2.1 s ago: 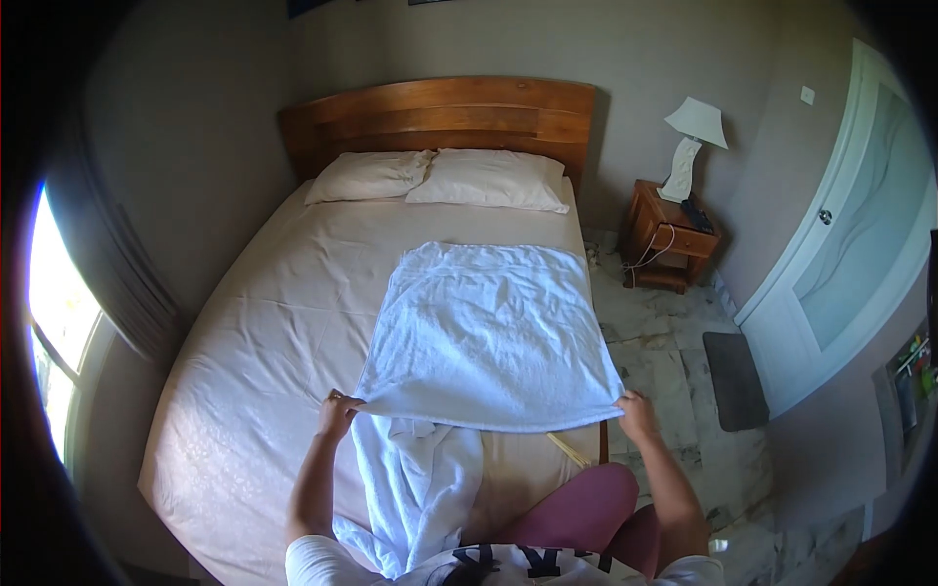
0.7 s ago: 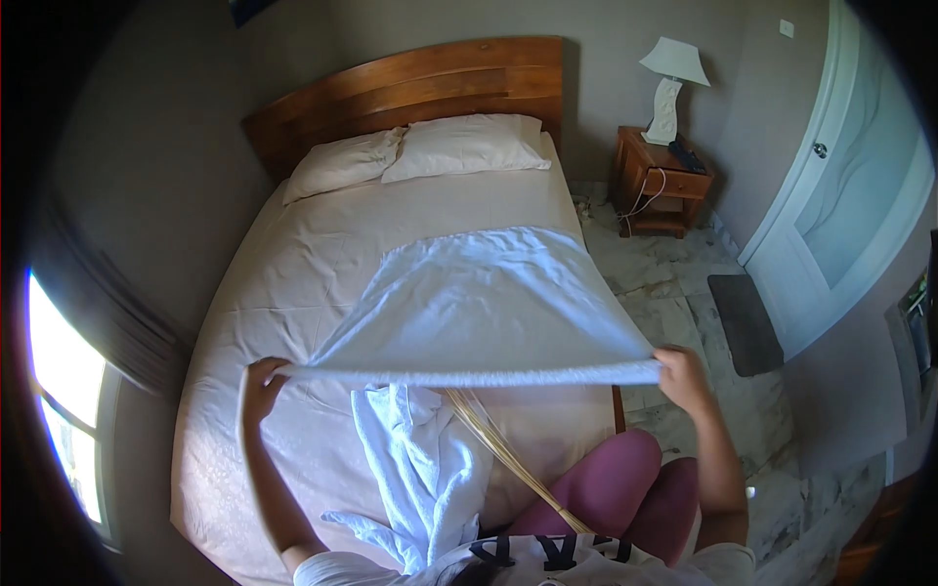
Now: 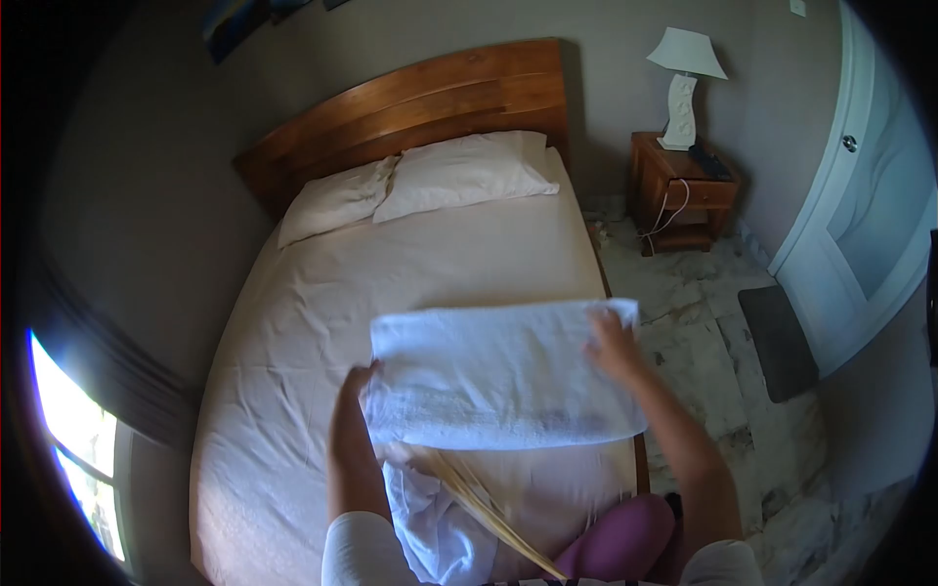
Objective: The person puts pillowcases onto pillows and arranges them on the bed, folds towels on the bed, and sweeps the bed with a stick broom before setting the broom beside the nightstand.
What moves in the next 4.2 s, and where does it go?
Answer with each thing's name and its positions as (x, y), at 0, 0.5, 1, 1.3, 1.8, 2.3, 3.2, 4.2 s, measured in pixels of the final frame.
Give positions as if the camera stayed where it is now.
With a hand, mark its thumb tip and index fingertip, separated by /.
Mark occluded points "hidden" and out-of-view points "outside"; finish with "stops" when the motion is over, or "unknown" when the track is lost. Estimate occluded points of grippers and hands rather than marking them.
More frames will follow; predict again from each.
large white towel: (501, 375) (510, 377) (541, 496) (646, 551) (583, 374) (544, 404) (560, 409) (556, 420)
left hand: (377, 361)/(370, 372) (412, 329)/(408, 303) (493, 443)/(518, 392) (425, 469)/(421, 408) (373, 144)/(355, 119) (326, 402)/(313, 379) (492, 475)/(494, 439) (513, 409)/(486, 399)
right hand: (585, 347)/(590, 313) (548, 406)/(551, 368) (607, 412)/(650, 398) unknown

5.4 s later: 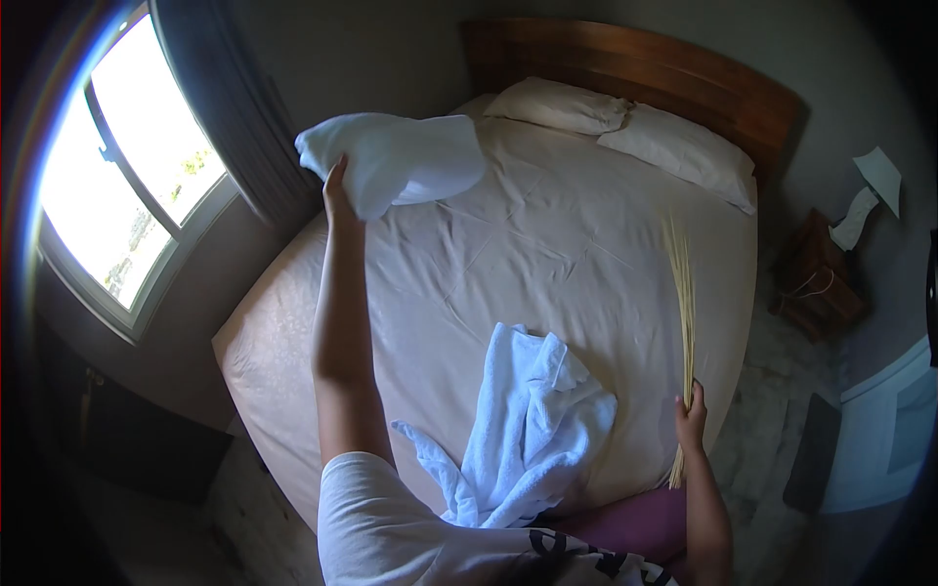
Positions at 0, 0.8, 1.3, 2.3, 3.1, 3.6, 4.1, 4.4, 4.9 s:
large white towel: (396, 158) (406, 294) (398, 305) stops
large white towel: (535, 422) (535, 422) (542, 431) (612, 463) (874, 238) (574, 427) (577, 359) (572, 358) (690, 346)
straw stick broom: (686, 344) (674, 313) (683, 344) stops
left hand: (343, 156)/(355, 147) (397, 347)/(373, 339) (532, 386)/(546, 362) (590, 462)/(590, 439) (309, 174)/(309, 141) (388, 500)/(386, 480) (446, 327)/(434, 321) (467, 312)/(460, 302) (613, 341)/(616, 268)
right hand: (680, 397)/(692, 379) (681, 380)/(693, 359) (591, 381)/(601, 350) (715, 395)/(717, 377) unknown

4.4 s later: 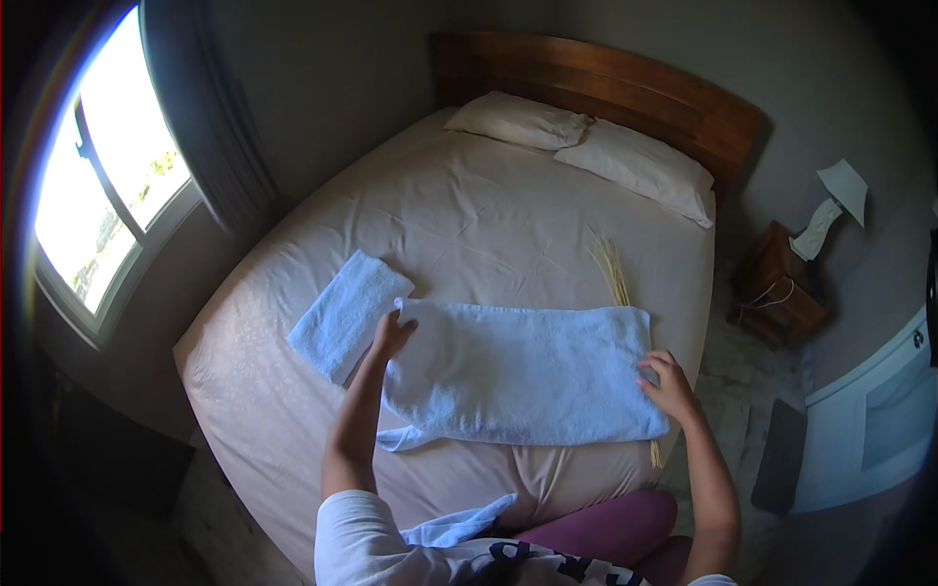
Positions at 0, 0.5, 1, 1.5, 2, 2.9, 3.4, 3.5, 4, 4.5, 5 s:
large white towel: (520, 372) (608, 353) (704, 332) (746, 214) (558, 395) (553, 437) (547, 410) (543, 399) (409, 344) (404, 352) (404, 352)
small white washcloth: (400, 438) (400, 438) (400, 438) (400, 438) (400, 438) (400, 438) (400, 438) (400, 438) (400, 438) (421, 416) (461, 433)
left hand: (417, 326)/(411, 316) (544, 356)/(549, 284) (485, 150)/(451, 62) (440, 30)/outside (462, 471)/(476, 451) (459, 487)/(472, 460) (507, 399)/(495, 391) (502, 386)/(496, 376) (372, 372)/(368, 367) (377, 407)/(349, 400) (441, 405)/(432, 399)
right hand: (640, 383)/(644, 361) (667, 270)/(682, 213) (871, 171)/(871, 143) (872, 291)/(919, 192) (618, 499)/(615, 486) (633, 511)/(633, 496) (599, 423)/(612, 415) (601, 406)/(610, 394) (495, 360)/(508, 336) (454, 404)/(454, 392) (508, 397)/(516, 389)

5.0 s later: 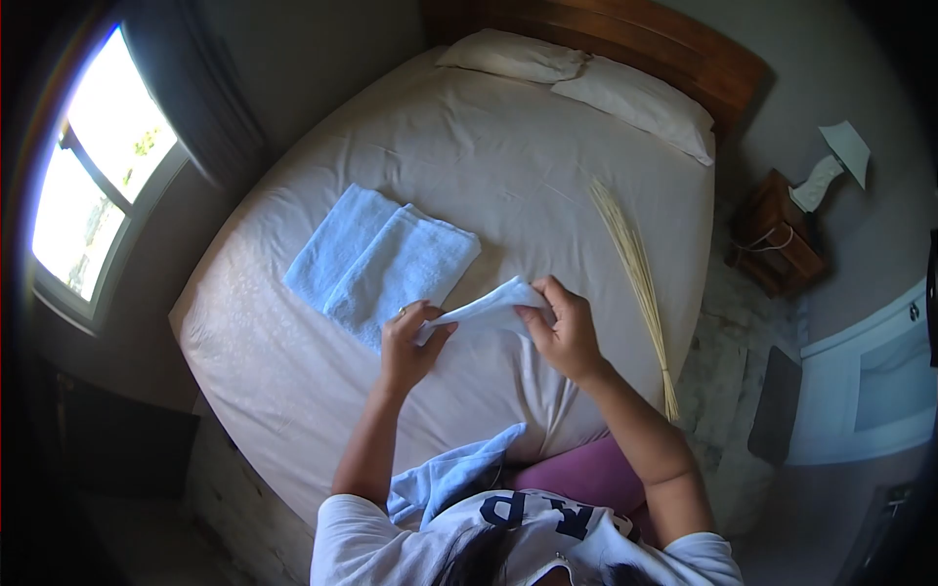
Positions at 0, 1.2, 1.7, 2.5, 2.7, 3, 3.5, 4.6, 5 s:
small white washcloth: (488, 308) (558, 357) (557, 336) (567, 328) (556, 322) (539, 321) (408, 227) (395, 279) (395, 279)
small white washcloth: (469, 464) (469, 464) (469, 464) (469, 464) (469, 464) (469, 464) (469, 464) (461, 468) (505, 446)
left hand: (447, 323)/(438, 316) (503, 389)/(510, 382) (504, 331)/(508, 323) (560, 319)/(562, 298) (551, 304)/(547, 293) (517, 310)/(530, 292) (372, 240)/(376, 233) (457, 466)/(448, 449) (490, 441)/(493, 433)
right hand: (519, 308)/(526, 299) (609, 396)/(603, 384) (608, 337)/(608, 326) (564, 349)/(557, 359) (567, 336)/(571, 340) (569, 319)/(573, 311) (426, 268)/(425, 259) (479, 457)/(481, 446) (500, 440)/(502, 432)

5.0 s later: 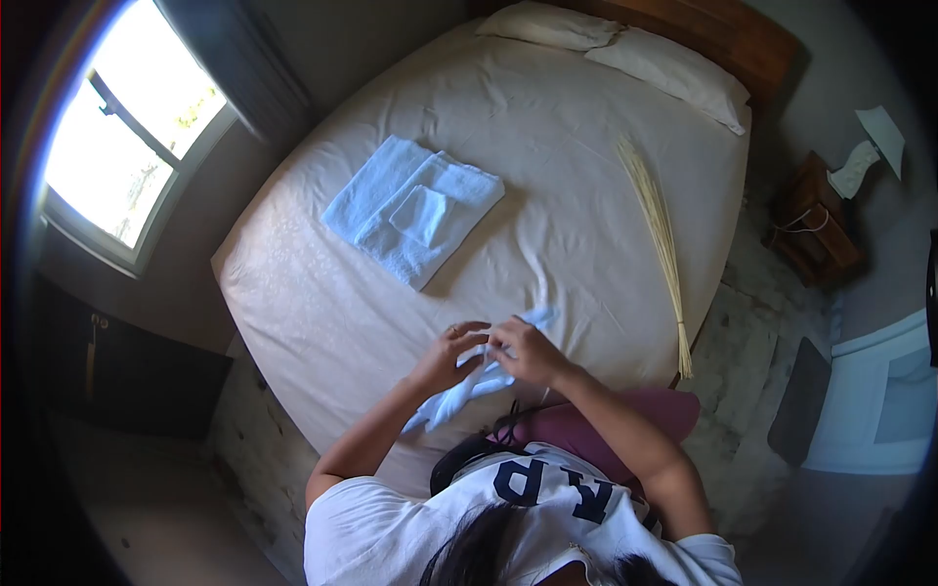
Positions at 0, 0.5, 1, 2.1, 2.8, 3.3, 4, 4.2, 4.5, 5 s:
small white washcloth: (498, 363) (601, 320) (597, 230) (592, 294) (594, 250) (582, 288) (584, 288) (573, 289) (464, 216) (374, 178)
left hand: (484, 355)/(488, 347) (521, 276)/(520, 255) (536, 256)/(535, 247) (588, 274)/(593, 258) (594, 211)/(598, 211) (553, 298)/(559, 293) (564, 287)/(568, 261) (550, 283)/(561, 263) (443, 223)/(448, 196) (365, 192)/(356, 179)
right hand: (493, 353)/(496, 345) (655, 300)/(661, 291) (665, 278)/(662, 269) (648, 291)/(662, 289) (614, 258)/(627, 248) (586, 319)/(595, 312) (599, 301)/(609, 282) (599, 300)/(610, 286) (577, 301)/(585, 289) (575, 300)/(582, 291)

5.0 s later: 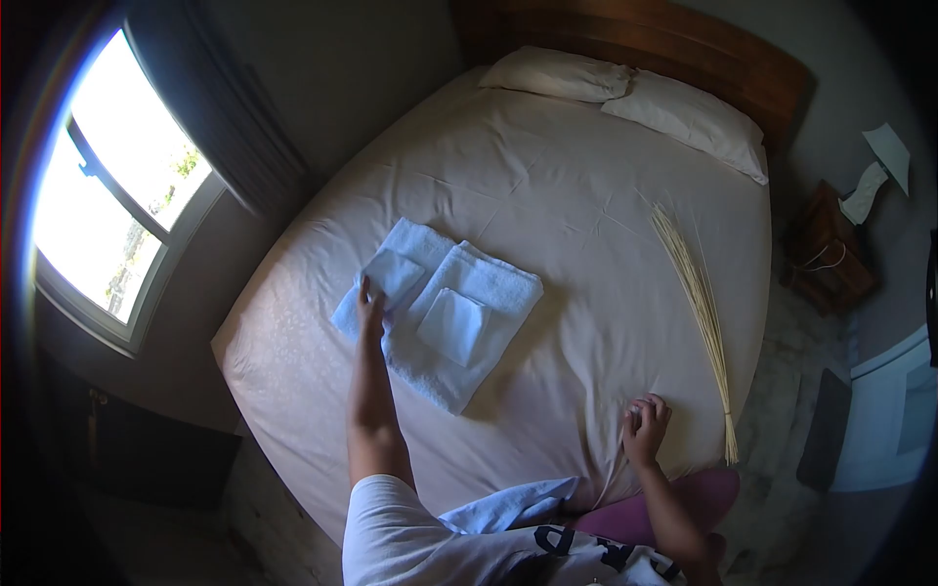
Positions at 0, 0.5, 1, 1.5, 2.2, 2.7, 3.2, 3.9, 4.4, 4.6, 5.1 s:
small white washcloth: (509, 505) (509, 505) (550, 505) (682, 479) (645, 406) (626, 426) (637, 419) (631, 419) (628, 425) (628, 414) (628, 413)
left hand: (381, 294)/(367, 276) (470, 390)/(466, 386) (592, 479)/(591, 470) (628, 460)/(640, 453) (575, 431)/(594, 432) (628, 408)/(636, 402) (642, 414)/(642, 377) (641, 428)/(646, 385) (639, 406)/(639, 376) (627, 401)/(637, 373) (586, 398)/(571, 368)
right hand: (631, 414)/(638, 404) (631, 413)/(637, 404) (610, 468)/(609, 457) (751, 483)/(742, 482) (691, 460)/(685, 456) (643, 407)/(654, 399) (658, 392)/(669, 375) (665, 379)/(676, 366) (685, 387)/(698, 376) (629, 405)/(650, 382) (690, 409)/(706, 400)

